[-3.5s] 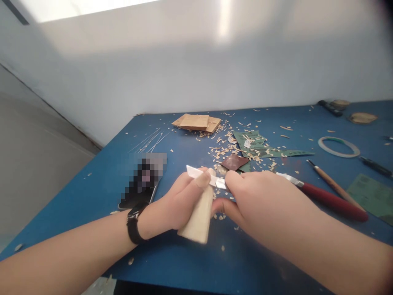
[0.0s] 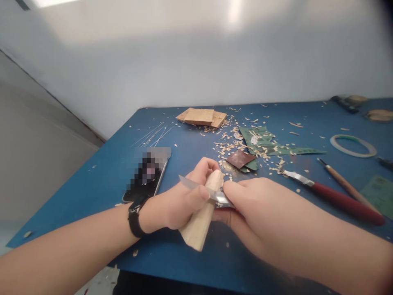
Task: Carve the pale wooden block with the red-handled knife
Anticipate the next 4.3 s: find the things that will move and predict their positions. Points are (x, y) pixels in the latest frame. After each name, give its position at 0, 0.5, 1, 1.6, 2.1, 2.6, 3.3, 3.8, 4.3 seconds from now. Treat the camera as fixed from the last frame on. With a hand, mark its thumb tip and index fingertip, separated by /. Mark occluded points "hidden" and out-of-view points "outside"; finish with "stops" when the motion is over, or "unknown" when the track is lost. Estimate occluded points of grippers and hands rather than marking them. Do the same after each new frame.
pale wooden block: (201, 214) (201, 206) (201, 212) (202, 203) hidden hidden (202, 208) (199, 204) (198, 217)
red-handled carving knife: (224, 186) (225, 181) (223, 188) (226, 177) (220, 188) (221, 189) (222, 185) (226, 177) (220, 190)
left hand: (213, 183)/(221, 179) (221, 169)/(214, 183) (224, 166)/(215, 191) (217, 161)/(211, 187) unknown

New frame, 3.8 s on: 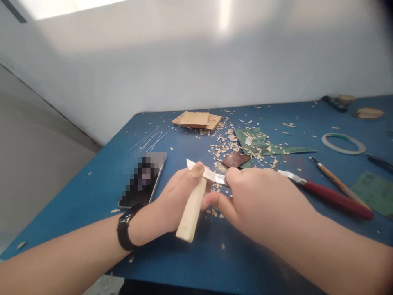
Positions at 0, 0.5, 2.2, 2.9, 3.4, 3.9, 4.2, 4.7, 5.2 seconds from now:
pale wooden block: (193, 206) (190, 219) (191, 219) (194, 215) (192, 220) (193, 219) (195, 217) (196, 216) (194, 214)
red-handled carving knife: (220, 179) (215, 192) (211, 198) (218, 192) (221, 190) (218, 191) (216, 193) (217, 197) (221, 183)
left hand: (205, 161)/(206, 192) (210, 182)/(209, 201) (208, 194)/(218, 193) (215, 186)/(209, 204) (212, 177)/(206, 201) (207, 183)/(210, 191) (211, 185)/(214, 189) (214, 192)/(206, 198) (204, 168)/(208, 193)
right hand: (200, 194)/(233, 196) (193, 213)/(212, 192) (208, 212)/(217, 214) (212, 202)/(230, 207) (202, 204)/(231, 212) (207, 208)/(225, 207) (215, 203)/(214, 199) (224, 199)/(224, 212) (215, 192)/(234, 198)

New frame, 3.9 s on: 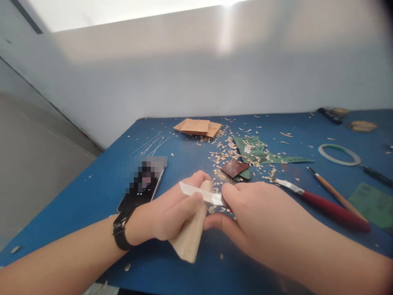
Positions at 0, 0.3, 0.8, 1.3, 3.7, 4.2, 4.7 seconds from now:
red-handled carving knife: (217, 199) (215, 200) (216, 205) (221, 191) (218, 203) (222, 187) (219, 201)
left hand: (207, 190)/(210, 198) (212, 192)/(214, 196) (214, 200)/(206, 205) (204, 175)/(208, 200) (207, 186)/(205, 201) (204, 172)/(205, 197) (207, 184)/(205, 199)
right hand: (207, 215)/(225, 215) (215, 211)/(214, 207) (223, 207)/(224, 220) (214, 200)/(233, 206) (224, 215)/(224, 218) (210, 207)/(233, 205) (214, 208)/(231, 218)

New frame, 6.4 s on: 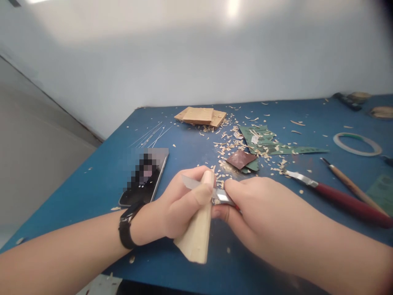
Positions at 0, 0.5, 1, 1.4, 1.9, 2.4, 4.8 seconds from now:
pale wooden block: (198, 222) (200, 216) (200, 213) (196, 224) (196, 220) (197, 221) (191, 221)
red-handled carving knife: (222, 196) (221, 189) (224, 186) (219, 196) (219, 193) (222, 188) (216, 189)
left hand: (222, 182)/(207, 198) (215, 176)/(209, 191) (217, 169)/(211, 189) (227, 183)/(220, 202) (210, 187)/(227, 188) (219, 178)/(214, 193) (207, 179)/(204, 201)
right hand: (214, 205)/(231, 218) (222, 196)/(232, 205) (224, 193)/(236, 206) (213, 206)/(219, 204) (215, 199)/(223, 202) (223, 197)/(233, 201) (201, 201)/(221, 197)

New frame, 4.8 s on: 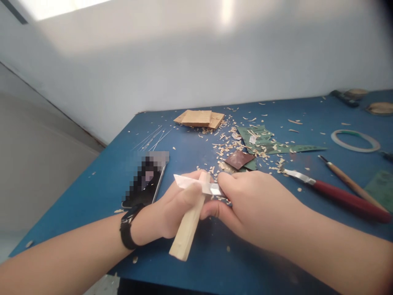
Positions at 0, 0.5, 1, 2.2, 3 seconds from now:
right hand: (200, 202)/(220, 197) (199, 201)/(231, 205) (197, 202)/(221, 193) (199, 201)/(221, 199) (207, 192)/(226, 198)

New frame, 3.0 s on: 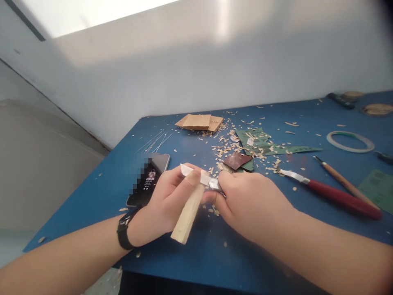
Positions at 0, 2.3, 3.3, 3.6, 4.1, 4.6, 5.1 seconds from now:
pale wooden block: (189, 209) hidden (192, 223) (190, 223) (193, 220) (191, 216) (193, 222)
red-handled carving knife: (214, 184) (215, 188) (215, 186) (214, 191) (219, 187) (220, 183) (217, 192)
right hand: (205, 190)/(223, 196) (201, 197)/(219, 200) (206, 196)/(223, 196) (212, 199)/(221, 199) (221, 196)/(232, 200) (213, 193)/(229, 195) (222, 199)/(225, 201)

